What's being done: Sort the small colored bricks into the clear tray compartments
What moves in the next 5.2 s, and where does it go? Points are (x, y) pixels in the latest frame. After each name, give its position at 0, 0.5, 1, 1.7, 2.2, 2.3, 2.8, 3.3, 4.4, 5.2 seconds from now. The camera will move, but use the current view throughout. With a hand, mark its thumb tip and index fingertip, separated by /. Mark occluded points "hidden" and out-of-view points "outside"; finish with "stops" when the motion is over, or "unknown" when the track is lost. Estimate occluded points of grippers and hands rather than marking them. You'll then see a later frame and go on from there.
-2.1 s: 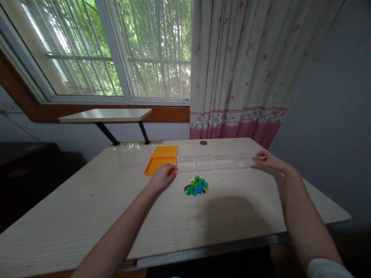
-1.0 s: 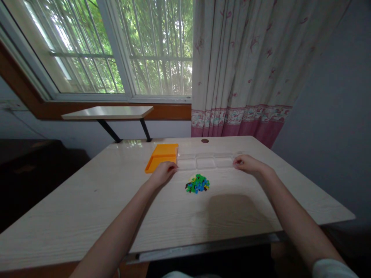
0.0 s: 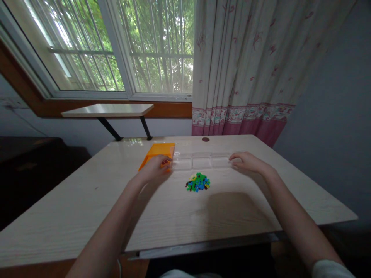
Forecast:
left hand: (169, 165)/(172, 163) (182, 181)/(186, 178) (187, 183)/(193, 181) (184, 184)/(189, 182) (183, 188)/(191, 182) (183, 184)/(191, 179) (187, 181)/(191, 179) (189, 179)/(191, 181) (199, 175)/(198, 174) (195, 174)/(196, 173)
right hand: (233, 164)/(229, 162) (199, 192)/(194, 173) (198, 199)/(191, 177) (206, 197)/(197, 179) (205, 196)/(196, 181) (205, 196)/(196, 181) (205, 196)/(196, 181) (205, 196)/(196, 181) (203, 176)/(201, 174) (204, 178)/(201, 172)

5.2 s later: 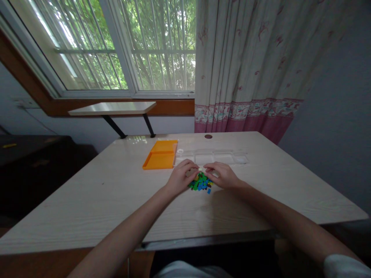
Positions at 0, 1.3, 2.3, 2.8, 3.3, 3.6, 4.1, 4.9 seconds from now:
small white brick: (202, 168) (185, 158) (161, 157) (159, 160) stops
left hand: (197, 171)/(199, 169) (184, 161)/(184, 159) (161, 158)/(158, 159) (162, 155)/(162, 155) (192, 179)/(197, 181) (196, 188)/(199, 183) stops
right hand: (207, 174)/(204, 169) (215, 189)/(211, 191) (212, 178)/(209, 179) (212, 178)/(209, 179) (210, 179)/(207, 179) (206, 188)/(200, 185) (206, 186)/(202, 184) (207, 185)/(202, 183)

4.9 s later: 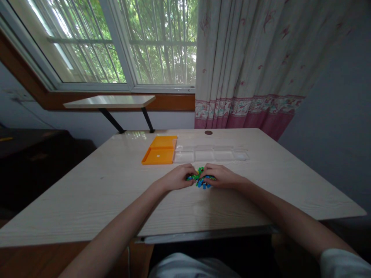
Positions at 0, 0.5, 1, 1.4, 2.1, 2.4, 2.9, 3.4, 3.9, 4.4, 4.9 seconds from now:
small brown brick: hidden hidden hidden hidden (200, 174) (200, 172) (187, 155) (185, 154) (180, 155) stops
left hand: (194, 181)/(199, 178) (191, 180)/(197, 176) (194, 183)/(198, 182) (194, 183)/(199, 182) (197, 176)/(198, 175) (199, 175)/(199, 173) (184, 159)/(185, 157) (182, 157)/(183, 155) (180, 154)/(178, 154) (198, 178)/(199, 179) (201, 182)/(201, 180)
right hand: (206, 181)/(201, 179) (204, 184)/(198, 181) (204, 182)/(201, 180) (202, 183)/(202, 180) (202, 175)/(202, 171) (201, 174)/(203, 170) (213, 181)/(210, 183) (213, 184)/(211, 186) (213, 185)/(212, 186) (214, 185)/(211, 187) (207, 180)/(204, 178)

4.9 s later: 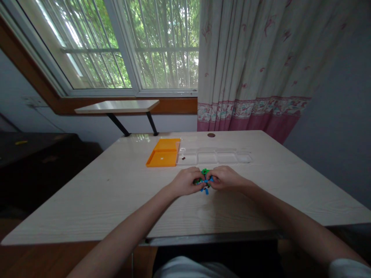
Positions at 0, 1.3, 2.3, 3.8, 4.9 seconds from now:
small blue brick: (206, 181) (217, 157) (217, 157) (211, 158) (211, 158)
left hand: (205, 185)/(204, 182) (193, 172)/(194, 173) (192, 173)/(193, 175) (194, 174)/(194, 176) (199, 172)/(200, 170)
right hand: (210, 183)/(208, 181) (220, 160)/(218, 157) (220, 160)/(218, 157) (210, 173)/(209, 172) (207, 171)/(206, 168)

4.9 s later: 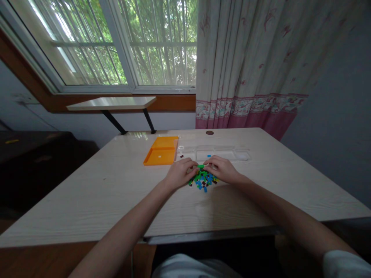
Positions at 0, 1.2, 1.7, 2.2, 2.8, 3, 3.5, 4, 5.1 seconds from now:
long green brick: (202, 166) (211, 156) (212, 156) (216, 151) (225, 155) stops
small yellow brick: hidden hidden hidden hidden hidden hidden hidden (200, 171) (215, 157)
left hand: (197, 169)/(198, 168) (190, 172)/(198, 171) (192, 172)/(198, 171) (193, 172)/(195, 174) (192, 173)/(195, 174) (192, 173)/(195, 174) (194, 174)/(195, 175) (196, 169)/(197, 171) (194, 169)/(197, 170)
right hand: (206, 169)/(204, 165) (216, 158)/(214, 156) (216, 159)/(214, 156) (221, 154)/(218, 151) (229, 153)/(228, 152) (227, 153)/(226, 153) (208, 171)/(206, 171) (206, 173)/(202, 172) (216, 158)/(214, 157)

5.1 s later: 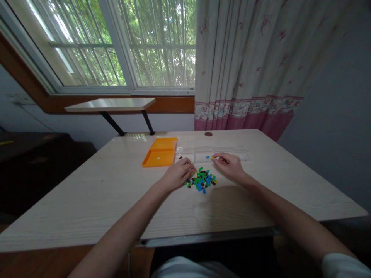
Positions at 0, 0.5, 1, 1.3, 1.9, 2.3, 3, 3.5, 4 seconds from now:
small yellow brick: (213, 158) (214, 157) (213, 158) (213, 158) (239, 150) (243, 151) hidden hidden hidden
left hand: (193, 170)/(195, 172) (189, 172)/(195, 169) (194, 175)/(195, 174) (194, 176)/(196, 175) (194, 174)/(194, 175) (192, 170)/(194, 170) (197, 174)/(197, 175) stops
right hand: (214, 160)/(212, 158) (217, 158)/(215, 156) (215, 159)/(213, 158) (215, 160)/(213, 158) (239, 151)/(239, 150) (245, 151)/(243, 150) (203, 176)/(201, 174) (202, 177)/(201, 176) (204, 174)/(203, 175)

